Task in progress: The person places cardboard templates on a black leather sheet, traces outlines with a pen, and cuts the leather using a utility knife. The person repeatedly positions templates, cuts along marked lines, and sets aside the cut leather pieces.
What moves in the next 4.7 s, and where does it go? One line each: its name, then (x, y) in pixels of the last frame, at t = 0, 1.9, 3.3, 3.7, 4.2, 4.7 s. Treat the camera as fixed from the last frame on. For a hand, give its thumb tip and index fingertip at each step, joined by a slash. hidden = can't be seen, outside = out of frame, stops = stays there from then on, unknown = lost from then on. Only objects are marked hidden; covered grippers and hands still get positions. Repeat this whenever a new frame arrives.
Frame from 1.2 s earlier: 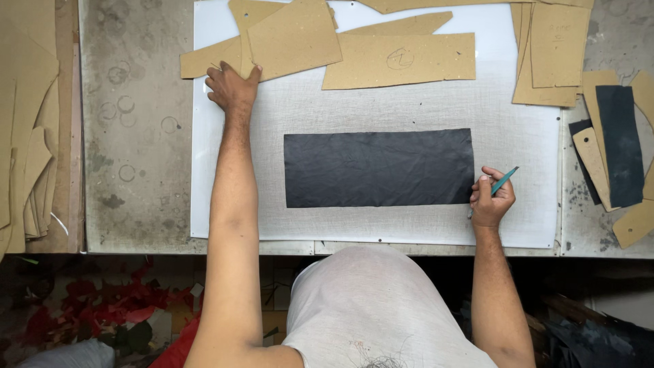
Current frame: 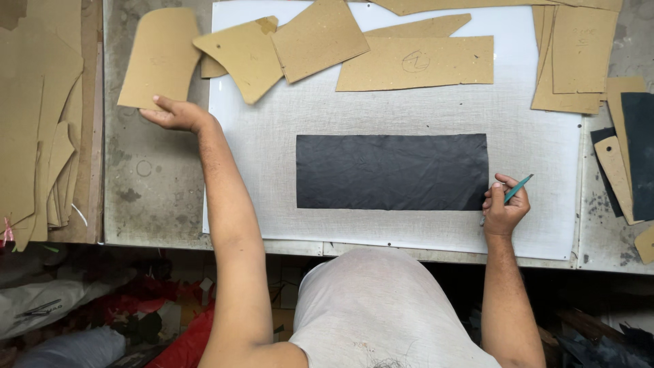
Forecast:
teal utility knife: (514, 190) hidden (507, 196) (489, 189) (484, 190) (480, 183)
curved cardboard template: (160, 59) (268, 82) stops
near-rectangular cardboard template: (582, 51) hidden (453, 157) (436, 161) (430, 159) (424, 160)
left hand: (155, 98)/(139, 98) (397, 178)/(385, 150) (379, 171)/(382, 155) (389, 198)/(388, 184) (377, 188)/(373, 164) (379, 142)/(347, 104)

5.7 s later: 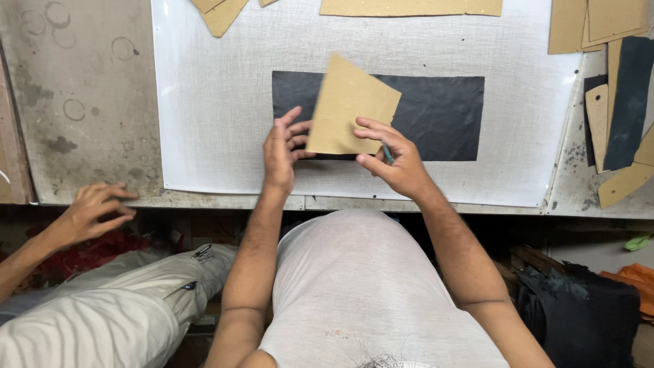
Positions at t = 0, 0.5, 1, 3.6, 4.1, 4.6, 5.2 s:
teal utility knife: (387, 153) (397, 131) (398, 128) hidden hidden hidden (423, 112)
near-rectangular cardboard template: (349, 109) (339, 115) (335, 113) (327, 90) (327, 90) (327, 90) (359, 84)
left hand: (291, 123)/(303, 110) (296, 155)/(296, 138) (296, 157)/(292, 142) outside outside (236, 181)/(230, 169) (316, 126)/(315, 110)
right hand: (367, 158)/(365, 136) (378, 136)/(391, 113) (380, 128)/(390, 105) unknown

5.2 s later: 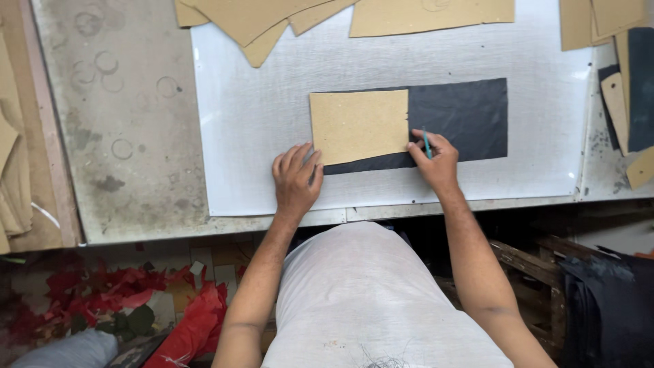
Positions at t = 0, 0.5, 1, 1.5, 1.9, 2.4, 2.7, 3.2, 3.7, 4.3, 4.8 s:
teal utility knife: (427, 146) (417, 148) (420, 151) (329, 95) (369, 100) (418, 106) (401, 137) (374, 188) (380, 175) (426, 155) (414, 137)
left hand: (320, 168)/(318, 153) (317, 171)/(316, 158) (369, 153)/(360, 120) (373, 154)/(359, 125) (381, 160)/(365, 125) (381, 162)/(378, 109) (382, 165)/(381, 111) (356, 143)/(383, 126) (343, 148)/(377, 128) (343, 145)/(384, 127) (340, 150)/(385, 132)
right hand: (411, 145)/(415, 132) (406, 149)/(408, 136) (407, 149)/(410, 136) (339, 102)/(328, 87) (397, 107)/(379, 98) (415, 113)/(416, 95) (409, 142)/(410, 126) (380, 196)/(372, 183) (351, 182)/(345, 175) (433, 160)/(424, 149) (423, 139)/(415, 132)

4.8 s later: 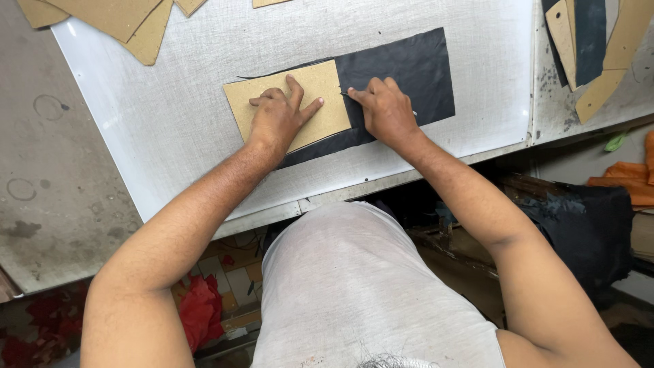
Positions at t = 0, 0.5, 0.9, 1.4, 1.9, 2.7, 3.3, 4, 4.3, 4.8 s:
teal utility knife: (353, 95) (353, 88) (361, 81) (403, 138) (416, 130) (441, 101) (402, 127) (405, 133) (419, 123) (426, 136)
near-rectangular cardboard template: (288, 108) (288, 108) (288, 108) (279, 107) (184, 96) (361, 102) (315, 122) (314, 133) (330, 118) (387, 76)
black leather sheet: (393, 82) (393, 82) (393, 82) (393, 82) (393, 82) (314, 104) (314, 116) (298, 130) stops
black leather panel: hidden hidden hidden (294, 129) (220, 118) (155, 133) (155, 133) (155, 133) (156, 141) (347, 102)
black leather strip: hidden hidden hidden (243, 166) (243, 166) (243, 166) (208, 210) (182, 241) stops
left hand: (274, 131)/(319, 97) (275, 127)/(319, 97) (285, 120)/(298, 80) (257, 121)/(232, 88) (183, 128)/(150, 108) (296, 170)/(281, 145) (289, 167)/(280, 149) (269, 155)/(266, 142) (211, 121)/(206, 118) (299, 104)/(284, 86)
right hand: (363, 96)/(352, 89) (361, 90)/(351, 82) (372, 80)/(362, 70) (388, 142)/(388, 132) (398, 136)/(396, 125) (414, 94)/(431, 61) (380, 127)/(383, 117) (381, 129)/(386, 108) (392, 118)/(395, 99) (409, 119)/(412, 98)

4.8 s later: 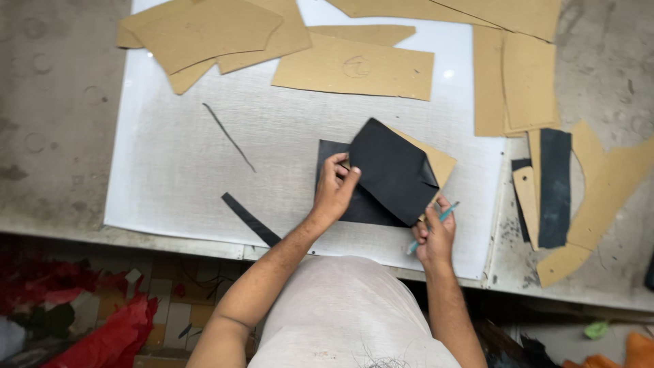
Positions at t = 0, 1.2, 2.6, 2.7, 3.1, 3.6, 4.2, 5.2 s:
teal utility knife: (436, 223) (501, 214) (424, 206) (416, 217) (416, 214) (390, 173) (315, 122) (413, 217)
near-rectangular cardboard template: (424, 164) (489, 120) stops
slant-edged cardboard template: (271, 36) hidden (353, 174) (355, 176) (360, 171) (346, 185) (339, 181) (353, 169)
black leather panel: (392, 171) (483, 114) stops
right hand: (426, 205)/(431, 191) (484, 196)/(486, 186) (403, 205)/(407, 193) (399, 211)/(403, 199) (400, 211)/(403, 202) (378, 172)/(377, 165) (305, 127)/(315, 126) (398, 211)/(400, 205)

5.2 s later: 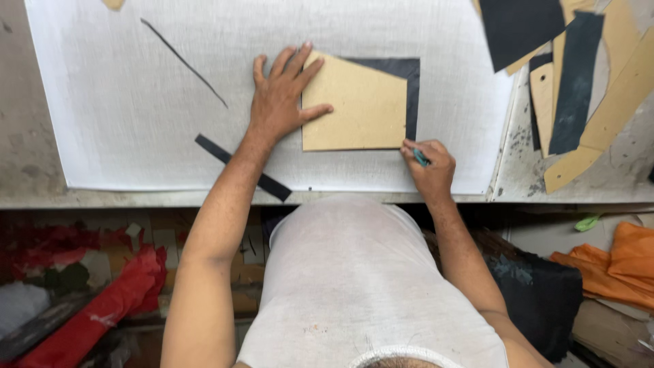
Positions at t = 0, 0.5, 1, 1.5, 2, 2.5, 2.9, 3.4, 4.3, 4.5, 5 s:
teal utility knife: (420, 156) (422, 154) (423, 148) (443, 124) (384, 67) (319, 4) (331, 64) (443, 116) (432, 152) (430, 149) (453, 167)
slant-edged cardboard template: (354, 105) (355, 102) (356, 101) (353, 112) (357, 118) (357, 118) (357, 118) (357, 118) (357, 118) (357, 118) (321, 154)
angled black leather offcut: hidden hidden hidden hidden hidden hidden hidden (411, 83) (411, 83) (411, 83) (426, 143)
left hand: (334, 116)/(320, 64) (336, 113)/(323, 62) (336, 110)/(321, 59) (381, 148)/(366, 104) (383, 145)/(362, 117) (383, 150)/(362, 108) (385, 154)/(363, 114) (398, 153)/(389, 107) (397, 155)/(392, 103) (394, 154)/(391, 102) (330, 178)/(322, 113)
right hand: (404, 151)/(406, 144) (405, 147)/(409, 144) (405, 142)/(408, 138) (434, 118)/(439, 94) (322, 119)/(303, 118) (324, 45)/(303, 50) (343, 75)/(330, 61) (438, 116)/(437, 100) (438, 163)/(436, 150) (434, 158)/(429, 146) (454, 173)/(448, 159)

